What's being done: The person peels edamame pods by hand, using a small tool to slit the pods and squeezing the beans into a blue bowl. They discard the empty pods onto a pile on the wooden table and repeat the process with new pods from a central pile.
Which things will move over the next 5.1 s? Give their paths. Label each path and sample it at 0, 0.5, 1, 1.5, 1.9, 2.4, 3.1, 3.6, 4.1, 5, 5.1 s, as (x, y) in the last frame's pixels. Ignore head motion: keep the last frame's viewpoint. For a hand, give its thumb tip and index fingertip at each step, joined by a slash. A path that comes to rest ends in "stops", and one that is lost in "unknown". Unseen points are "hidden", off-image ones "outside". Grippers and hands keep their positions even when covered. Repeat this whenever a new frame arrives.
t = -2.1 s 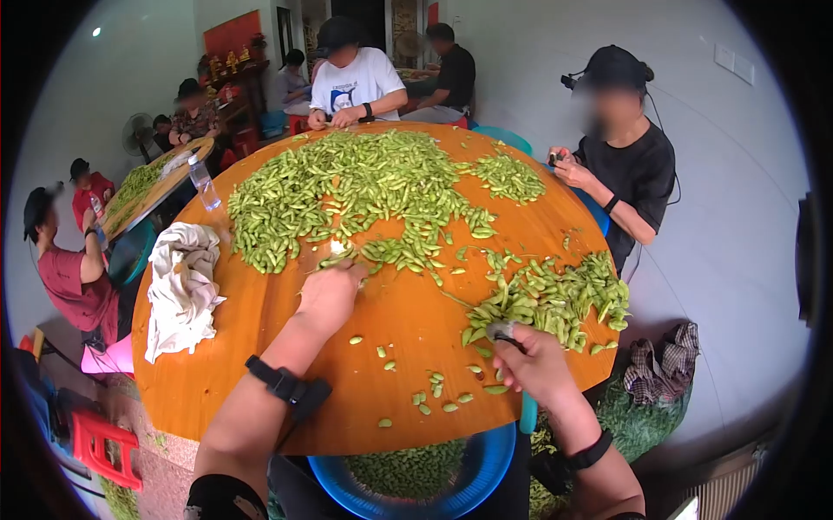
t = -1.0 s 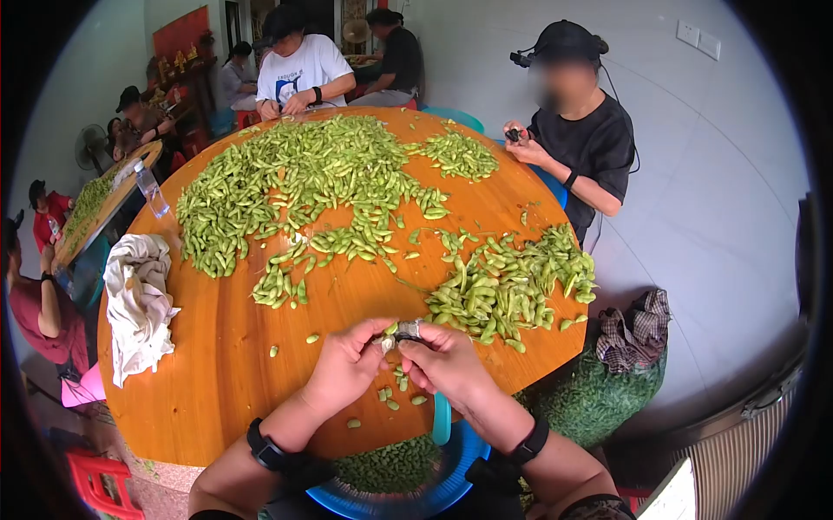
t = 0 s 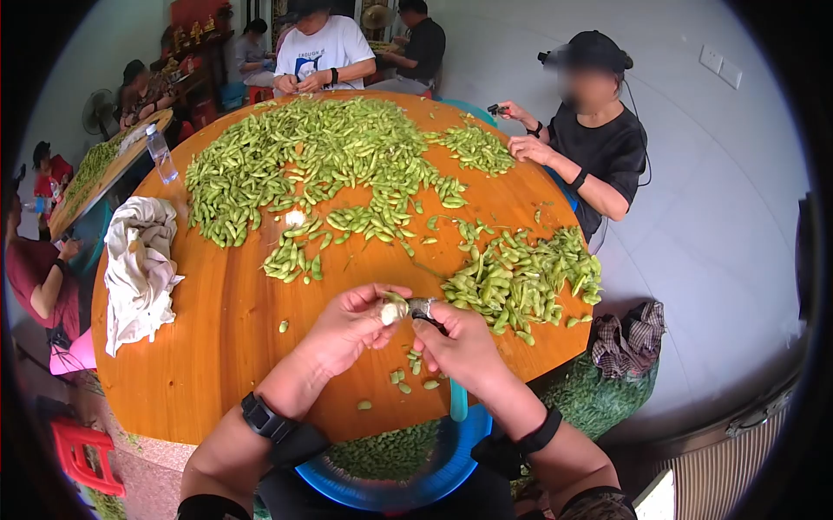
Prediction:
small slitting tool with teal handle: (450, 361) (446, 352) (441, 354) (458, 360) (461, 363) (522, 358) stops
green edamame pod: (396, 303) (390, 305) (396, 313) (404, 313) (405, 321) (483, 342) stops
handful of shelled edamame beans: (407, 374) (407, 374) (407, 374) (407, 374) (407, 374) (407, 374) (443, 374) (420, 463) hidden hidden hidden
left hand: (393, 300)/(405, 296) (381, 317)/(393, 291) (385, 324)/(396, 294) (395, 319)/(408, 305) (379, 311)/(385, 305) (320, 331)/(320, 323) (458, 374)/(467, 354) (425, 473)/(435, 464) (302, 298)/(304, 286) (361, 359)/(358, 351) (309, 266)/(306, 256)
right hand: (416, 328)/(408, 327) (409, 321)/(403, 322) (404, 330)/(397, 331) (417, 324)/(410, 329) (429, 326)/(423, 327) (504, 313)/(502, 325) (503, 316)/(499, 323) (506, 316)/(501, 322) stops

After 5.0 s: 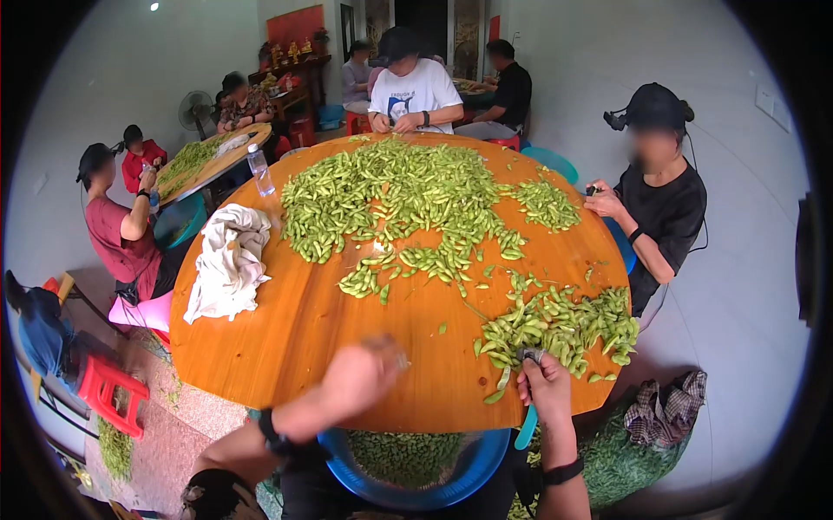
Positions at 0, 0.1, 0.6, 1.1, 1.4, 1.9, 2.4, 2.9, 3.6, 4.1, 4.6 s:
small slitting tool with teal handle: (531, 400) (531, 399) (526, 399) (476, 387) (472, 386) (473, 388) (480, 385) (473, 388) (465, 389) (466, 401) (459, 409)
green edamame pod: hidden hidden hidden (452, 339) (446, 340) (448, 338) (452, 335) (452, 336) (442, 340) (456, 353) (438, 360)
left hand: (397, 367)/(396, 361) (375, 290)/(374, 282) (384, 290)/(389, 281) (444, 351)/(459, 332) (438, 351)/(449, 333) (440, 343)/(453, 336) (443, 349)/(455, 331) (443, 348)/(458, 332) (443, 343)/(453, 337) (447, 351)/(460, 343) (433, 366)/(441, 364)
right hand: (528, 361)/(523, 368) (528, 361)/(524, 369) (517, 364)/(513, 373) (457, 359)/(455, 363) (452, 355)/(446, 353) (458, 350)/(451, 348) (460, 347)/(454, 343) (461, 346)/(458, 344) (448, 351)/(443, 345) (453, 359)/(448, 357) (446, 371)/(442, 367)

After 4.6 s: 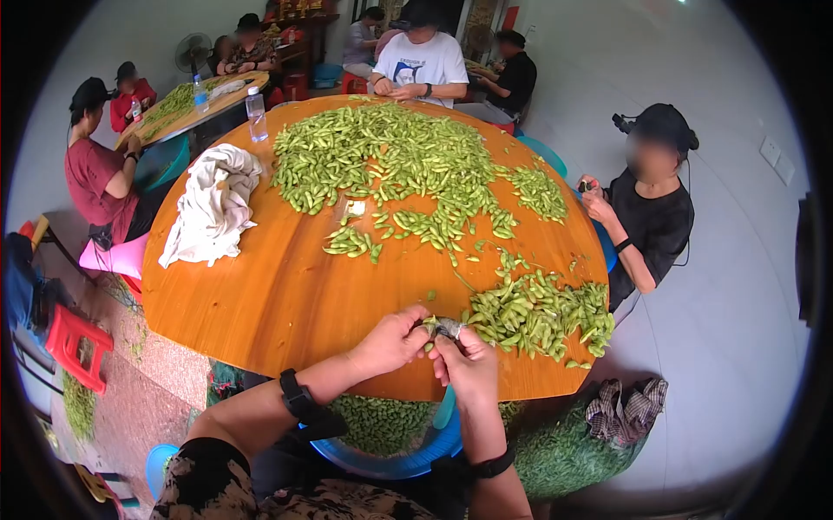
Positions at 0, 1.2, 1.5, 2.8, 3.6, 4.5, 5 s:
small slitting tool with teal handle: (449, 377) (495, 373) (485, 372) (462, 367) (449, 366) (486, 364) (517, 381)
green edamame pod: hidden hidden hidden (441, 312) (436, 312) (477, 313) hidden
green edamame pod: hidden hidden hidden (390, 282) (390, 282) (390, 282) (451, 302)
left hand: (424, 331)/(432, 331) (381, 262)/(376, 256) (388, 277)/(385, 272) (428, 322)/(446, 309) (421, 317)/(438, 309) (407, 340)/(417, 332) (433, 300)/(443, 291)
right hand: (440, 337)/(435, 332) (500, 333)/(493, 331) (486, 336)/(479, 333) (450, 328)/(443, 330) (442, 322)/(436, 322) (486, 324)/(481, 318) (517, 352)/(511, 354)

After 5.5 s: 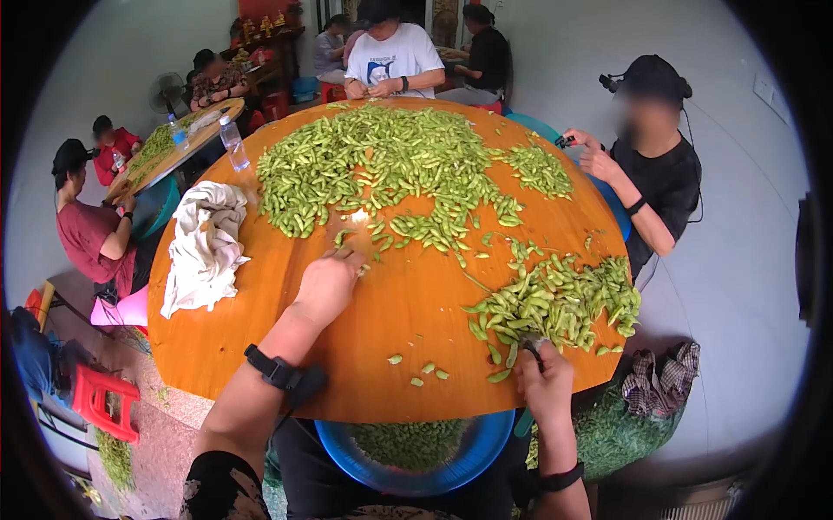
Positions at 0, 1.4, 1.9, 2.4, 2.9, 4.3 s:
small slitting tool with teal handle: (534, 387) (474, 377) (481, 367) (467, 363) (456, 345) (504, 372)
green edamame pod: hidden (445, 320) (446, 320) (433, 314) (430, 308) (477, 320)
left hand: (345, 274)/(358, 262) (435, 322)/(448, 313) (435, 316)/(441, 312) (432, 309)/(443, 304) (428, 308)/(439, 297) (419, 343)/(431, 335)
right hand: (525, 353)/(521, 351) (459, 330)/(452, 330) (464, 323)/(458, 323) (442, 334)/(446, 336) (443, 326)/(447, 324) (488, 330)/(480, 322)

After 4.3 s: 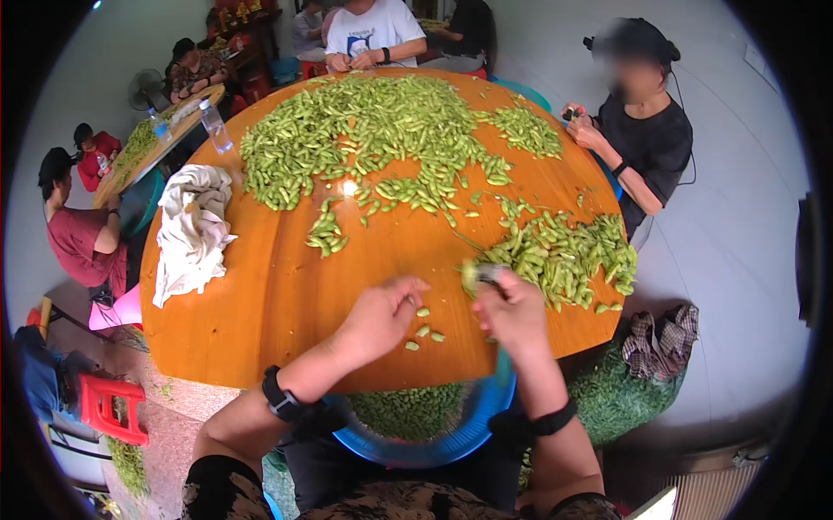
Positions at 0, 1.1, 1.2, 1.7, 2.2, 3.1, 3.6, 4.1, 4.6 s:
small slitting tool with teal handle: (501, 330) (486, 321) (480, 323) (472, 332) (480, 332) (464, 319) (472, 316) (481, 314) (483, 352)
green edamame pod: hidden (303, 257) (303, 257) (303, 257) (303, 257) (303, 257) (303, 257) (326, 263) (437, 291)
left hand: (411, 305)/(423, 296) (435, 275)/(443, 258) (435, 286)/(442, 262) (427, 294)/(435, 265) (431, 291)/(448, 272) (429, 299)/(435, 279) (352, 321)/(367, 303) (319, 266)/(327, 253) (421, 307)/(441, 270)
right hand: (481, 287)/(473, 279) (458, 293)/(457, 291) (453, 293)/(450, 293) (443, 298)/(440, 296) (447, 292)/(439, 294) (451, 306)/(451, 301) (440, 299)/(439, 297) (461, 296)/(457, 294) (454, 307)/(451, 319)

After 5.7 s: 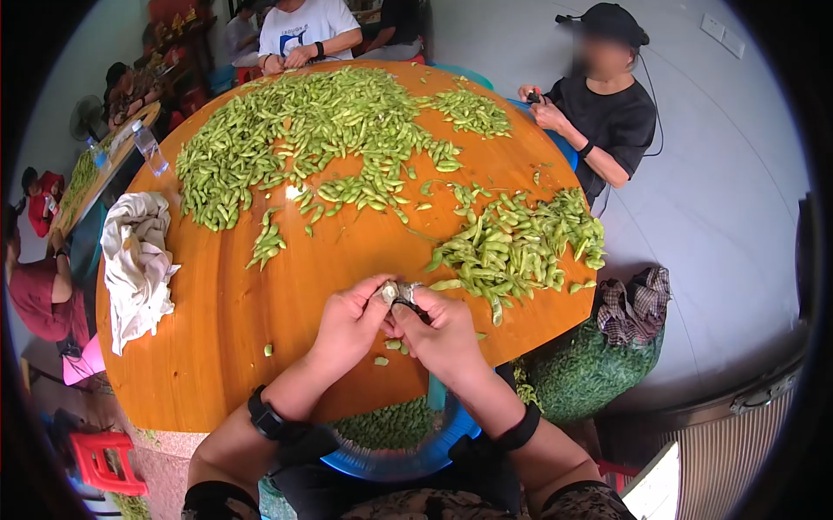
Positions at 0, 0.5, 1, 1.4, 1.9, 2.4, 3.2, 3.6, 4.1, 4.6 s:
small slitting tool with teal handle: (431, 348) (412, 354) (421, 358) (426, 348) (427, 336) (430, 338) (439, 328) (430, 343) (429, 339) (414, 341)
green edamame pod: (394, 291) (376, 283) (386, 288) (389, 282) (380, 279) (386, 269) (376, 273) (372, 285) (382, 273) (372, 281)
left hand: (387, 291)/(402, 281) (374, 286)/(383, 289) (382, 286)/(396, 292) (382, 279)/(398, 284) (376, 277)/(395, 270) (385, 288)/(392, 264) (366, 277)/(379, 272) (373, 287)/(378, 286) stops
right hand: (398, 311)/(389, 309) (388, 297)/(382, 301) (394, 302)/(388, 309) (395, 293)/(389, 303) (397, 283)/(393, 291) (396, 292)/(388, 302) (398, 281)/(393, 289) (389, 298)/(384, 302) (394, 287)/(387, 286) (384, 292)/(375, 289)

